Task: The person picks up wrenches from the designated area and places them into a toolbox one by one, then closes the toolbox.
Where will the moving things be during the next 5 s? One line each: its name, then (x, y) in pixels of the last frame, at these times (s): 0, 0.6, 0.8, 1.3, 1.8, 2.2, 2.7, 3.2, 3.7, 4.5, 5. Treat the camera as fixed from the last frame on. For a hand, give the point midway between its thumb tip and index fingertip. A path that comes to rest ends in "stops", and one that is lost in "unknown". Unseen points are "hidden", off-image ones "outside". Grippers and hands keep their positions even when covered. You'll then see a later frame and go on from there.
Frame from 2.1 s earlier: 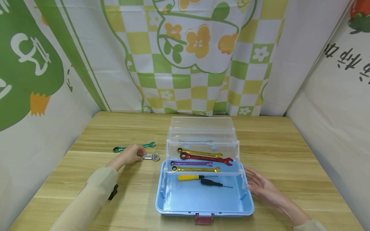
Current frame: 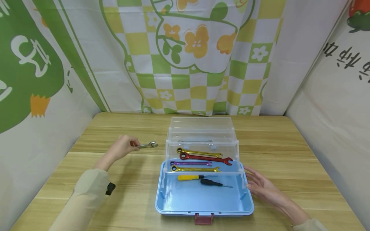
silver open-end wrench: (140, 146) (147, 137) (151, 135) (163, 131) (176, 128) (187, 127) (196, 129) (201, 132) (205, 135) stops
left hand: (136, 148) (143, 139) (146, 137) (158, 132) (171, 128) (182, 127) (191, 129) (196, 132) (200, 134) stops

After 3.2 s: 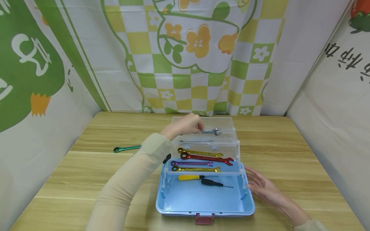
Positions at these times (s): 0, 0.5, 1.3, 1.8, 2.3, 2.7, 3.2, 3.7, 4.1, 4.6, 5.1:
left hand: (197, 132) (201, 134) (201, 134) (202, 135) (202, 135) (201, 133) (193, 129) (178, 128) (163, 133) (150, 137) (142, 141)

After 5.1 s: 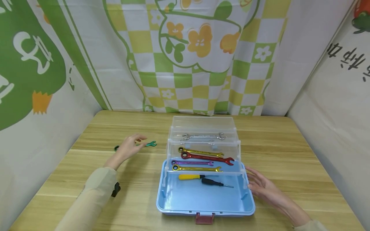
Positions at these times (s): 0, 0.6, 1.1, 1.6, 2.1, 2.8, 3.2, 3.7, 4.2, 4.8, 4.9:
green ratchet wrench: (139, 146) (138, 145) (137, 146) (137, 146) (137, 145) (137, 147) (136, 147) (134, 148) (135, 146) (140, 138) (142, 137)
left hand: (143, 140) (141, 143) (140, 144) (139, 145) (139, 145) (138, 146) (138, 147) (136, 147) (136, 145) (139, 139) (141, 138)

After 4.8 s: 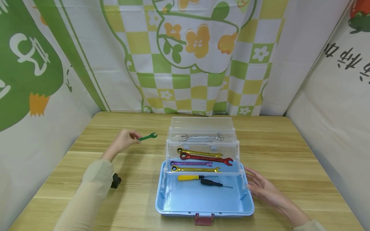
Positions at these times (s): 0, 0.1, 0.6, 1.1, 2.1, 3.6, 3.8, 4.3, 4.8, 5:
green ratchet wrench: (137, 140) (139, 138) (149, 131) (164, 122) (192, 115) (201, 125) stops
left hand: (138, 140) (139, 139) (148, 132) (162, 124) (189, 117) (199, 125) stops

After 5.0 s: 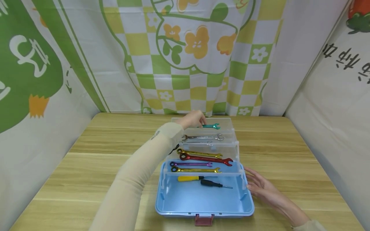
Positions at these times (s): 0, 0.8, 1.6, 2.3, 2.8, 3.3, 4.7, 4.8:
left hand: (199, 126) (199, 123) (184, 123) (159, 125) (159, 133) (161, 140) stops
right hand: (239, 174) (239, 174) (239, 164) (237, 145) (233, 141) (230, 143) stops

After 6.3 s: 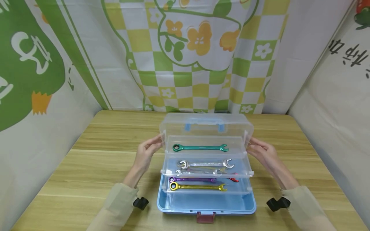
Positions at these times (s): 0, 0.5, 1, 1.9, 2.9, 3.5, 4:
blue toolbox with clear lid: (206, 166) (206, 170) (207, 177) (208, 181) (208, 184) stops
left hand: (157, 139) (154, 142) (155, 152) (155, 177) (156, 187) (158, 182) (157, 181)
right hand: (242, 140) (249, 146) (250, 158) (249, 180) (247, 192) (248, 176) (221, 190)

